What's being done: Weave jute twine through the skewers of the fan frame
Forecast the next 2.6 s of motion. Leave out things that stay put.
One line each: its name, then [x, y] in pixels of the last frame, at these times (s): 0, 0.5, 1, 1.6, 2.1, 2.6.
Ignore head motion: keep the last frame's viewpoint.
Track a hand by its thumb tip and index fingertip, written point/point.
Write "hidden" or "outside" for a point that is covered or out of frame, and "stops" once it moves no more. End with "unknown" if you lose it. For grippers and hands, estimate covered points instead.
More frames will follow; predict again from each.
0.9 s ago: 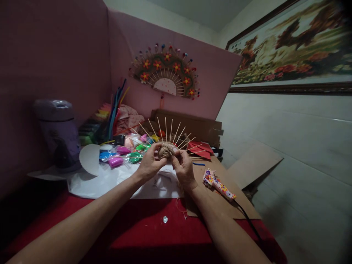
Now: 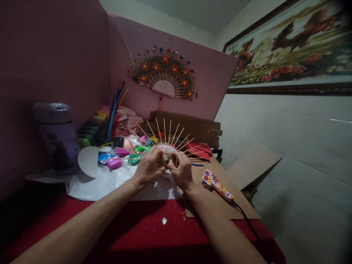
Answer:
ball of jute twine: [166, 158] [165, 157] [158, 155] [137, 143] [128, 137] [118, 129]
small coil of jute twine: hidden hidden [175, 158] [180, 162] [167, 178] [159, 177]
left hand: [162, 164]/[163, 160] [163, 157]/[163, 153] [157, 154]/[158, 150] [133, 140]/[138, 136] [122, 134]/[127, 131] [117, 131]/[111, 127]
right hand: [171, 160]/[169, 156] [174, 158]/[172, 152] [180, 154]/[181, 149] [185, 148]/[184, 151] [207, 145]/[193, 147] [210, 150]/[210, 138]

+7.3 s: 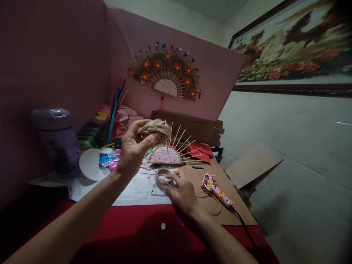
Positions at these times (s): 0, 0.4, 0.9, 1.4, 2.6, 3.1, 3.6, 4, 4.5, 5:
ball of jute twine: [156, 131] [153, 153] [157, 158] [161, 165] [146, 162] [148, 159] [156, 165] [154, 145] [168, 144] hidden
pink semicircular fan frame with bare skewers: [166, 155] [166, 155] [166, 155] [166, 155] [165, 154] [170, 150] [183, 140] [197, 140] [193, 140] [172, 141]
left hand: [158, 135]/[153, 124] [156, 153]/[152, 145] [161, 161]/[156, 153] [165, 168]/[161, 156] [145, 157]/[147, 155] [146, 153]/[149, 150] [154, 158]/[158, 156] [157, 140]/[156, 141] [173, 149]/[173, 142] [171, 143]/[170, 142]
right hand: [167, 186]/[166, 179] [188, 169]/[186, 172] [183, 172]/[182, 176] [185, 171]/[182, 174] [173, 163]/[172, 162] [176, 157]/[176, 157] [186, 149]/[187, 150] [200, 149]/[199, 150] [196, 150]/[195, 149] [183, 155]/[182, 155]

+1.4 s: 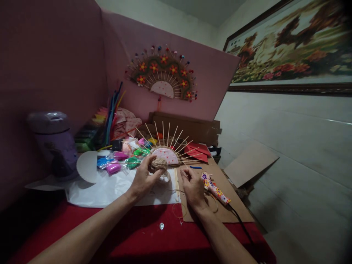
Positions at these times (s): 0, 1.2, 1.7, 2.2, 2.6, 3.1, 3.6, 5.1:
ball of jute twine: [158, 166] [143, 163] [146, 160] [153, 166] [152, 146] [165, 145] hidden hidden
pink semicircular fan frame with bare skewers: [163, 155] [162, 155] [167, 150] [179, 141] [194, 141] [189, 141] [169, 142] [152, 152]
left hand: [162, 169]/[158, 156] [142, 158]/[144, 156] [143, 154]/[146, 151] [151, 158]/[156, 156] [155, 141]/[154, 142] [171, 150]/[170, 143] [168, 144]/[167, 143] [161, 157]/[161, 157]
right hand: [182, 171]/[180, 174] [171, 164]/[170, 163] [173, 157]/[173, 158] [183, 149]/[184, 150] [196, 149]/[196, 149] [193, 150]/[192, 149] [180, 155]/[179, 156] [161, 183]/[156, 171]

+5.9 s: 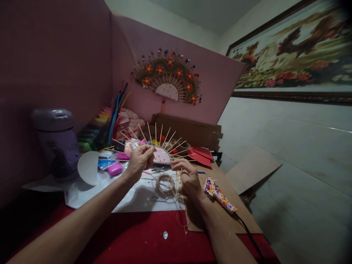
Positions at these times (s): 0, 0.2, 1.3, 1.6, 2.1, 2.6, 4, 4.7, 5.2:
left hand: [156, 146]/[153, 151] [159, 149]/[157, 153] [171, 166]/[166, 173] [171, 164]/[163, 170] [171, 166]/[165, 171] [167, 162]/[162, 170] [170, 167]/[167, 170] [172, 168]/[169, 173] [173, 170]/[171, 173]
right hand: [184, 176]/[174, 172] [188, 166]/[183, 159] [176, 167]/[174, 170] [178, 166]/[173, 168] [176, 168]/[174, 172] [171, 171]/[169, 177] [169, 171]/[168, 174] [170, 170]/[168, 170] [172, 167]/[172, 170]

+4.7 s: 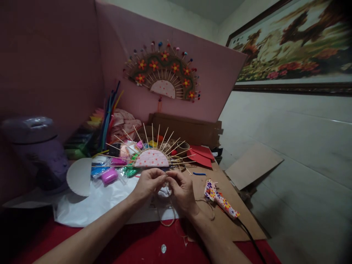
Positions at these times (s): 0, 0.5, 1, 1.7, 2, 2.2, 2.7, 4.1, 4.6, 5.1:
right hand: [167, 177]/[165, 176] [169, 173]/[169, 177] [168, 175]/[172, 172] [170, 172]/[166, 172] [169, 175]/[167, 175] [170, 175]/[170, 179] [166, 177]/[164, 181] [171, 183]/[166, 181] [169, 176]/[169, 180] [168, 176]/[169, 178]

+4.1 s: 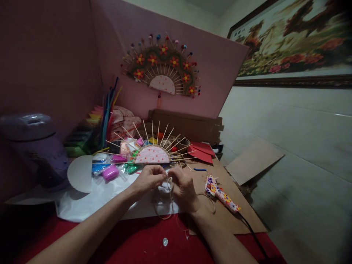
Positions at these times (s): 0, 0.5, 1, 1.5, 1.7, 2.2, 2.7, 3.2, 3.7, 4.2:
left hand: [167, 176]/[166, 178] [170, 177]/[167, 180] [170, 174]/[167, 177] [169, 174]/[169, 175] [169, 175]/[170, 176] [167, 172]/[164, 175] [168, 170]/[164, 174] [170, 168]/[165, 176] [169, 169]/[166, 174] [169, 172]/[166, 175]
right hand: [172, 180]/[167, 178] [170, 173]/[170, 176] [169, 172]/[170, 175] [170, 173]/[170, 175] [170, 175]/[171, 176] [171, 171]/[169, 171] [169, 172]/[169, 175] [171, 173]/[170, 174] stops

